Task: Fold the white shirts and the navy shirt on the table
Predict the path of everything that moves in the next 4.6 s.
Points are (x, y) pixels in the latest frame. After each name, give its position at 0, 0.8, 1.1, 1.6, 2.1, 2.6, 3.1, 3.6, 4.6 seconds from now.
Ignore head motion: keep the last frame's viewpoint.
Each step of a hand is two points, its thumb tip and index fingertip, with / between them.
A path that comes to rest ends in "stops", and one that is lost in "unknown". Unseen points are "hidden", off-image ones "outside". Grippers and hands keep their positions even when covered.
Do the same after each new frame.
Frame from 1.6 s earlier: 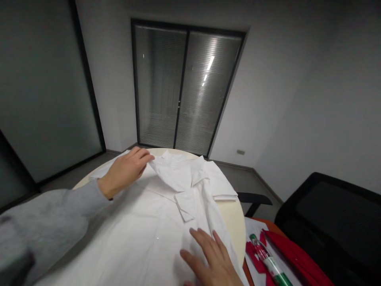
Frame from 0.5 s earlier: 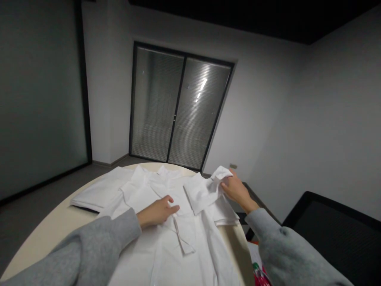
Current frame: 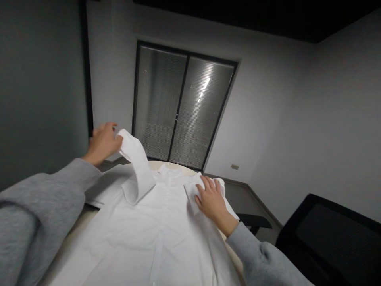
white button-up shirt: (160, 232) (158, 224) (159, 223) (160, 224) (162, 217) (162, 220) (162, 221) (162, 215) (158, 222)
left hand: (125, 138)/(123, 129) (136, 191)/(137, 179) (129, 193)/(136, 181) (133, 173)/(138, 163) (147, 206)/(150, 199) stops
right hand: (197, 198)/(197, 189) (190, 209)/(189, 204) (190, 209)/(189, 204) (190, 210)/(189, 205) (216, 193)/(219, 191) (216, 196)/(217, 200) (212, 200)/(213, 200) (225, 185)/(223, 186) (180, 201)/(186, 186)

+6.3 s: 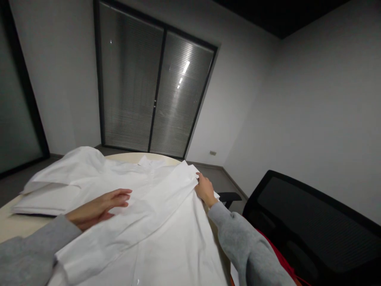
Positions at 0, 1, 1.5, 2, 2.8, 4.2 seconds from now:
white button-up shirt: (142, 221) (140, 233) (142, 226) (141, 229) (139, 229) (141, 222)
left hand: (127, 194)/(132, 193) (104, 208)/(105, 203) (152, 217)/(158, 201) (134, 221)/(138, 218) (126, 202)/(127, 203) (107, 197)/(114, 188)
right hand: (199, 182)/(197, 173) (196, 184)/(196, 184) (198, 187)/(194, 174) (175, 196)/(173, 187) (168, 179)/(166, 174) (180, 170)/(182, 167)

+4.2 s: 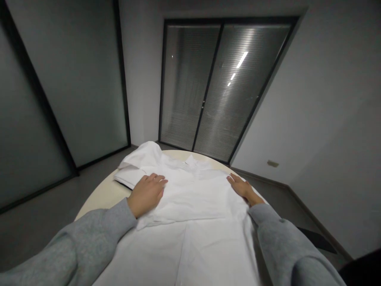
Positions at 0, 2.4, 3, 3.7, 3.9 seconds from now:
white button-up shirt: (185, 220) (179, 229) (185, 233) (185, 230) (186, 233)
right hand: (227, 177)/(230, 174) (170, 170)/(166, 169) (247, 245)/(248, 240) (245, 270)/(238, 260) (244, 265)/(233, 249)

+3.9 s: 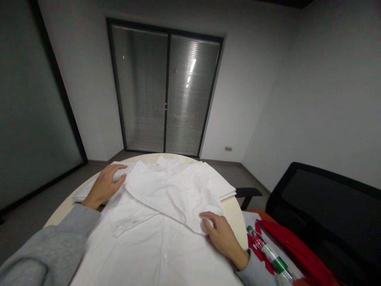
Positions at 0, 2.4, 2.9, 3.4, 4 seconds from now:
white button-up shirt: (164, 218) (173, 194) stops
left hand: (127, 177)/(129, 170) (159, 164)/(159, 162) (161, 162)/(160, 161) unknown
right hand: (206, 221)/(201, 215) (180, 161)/(181, 160) (181, 165)/(180, 162) (179, 164)/(182, 165) (172, 168)/(171, 163)

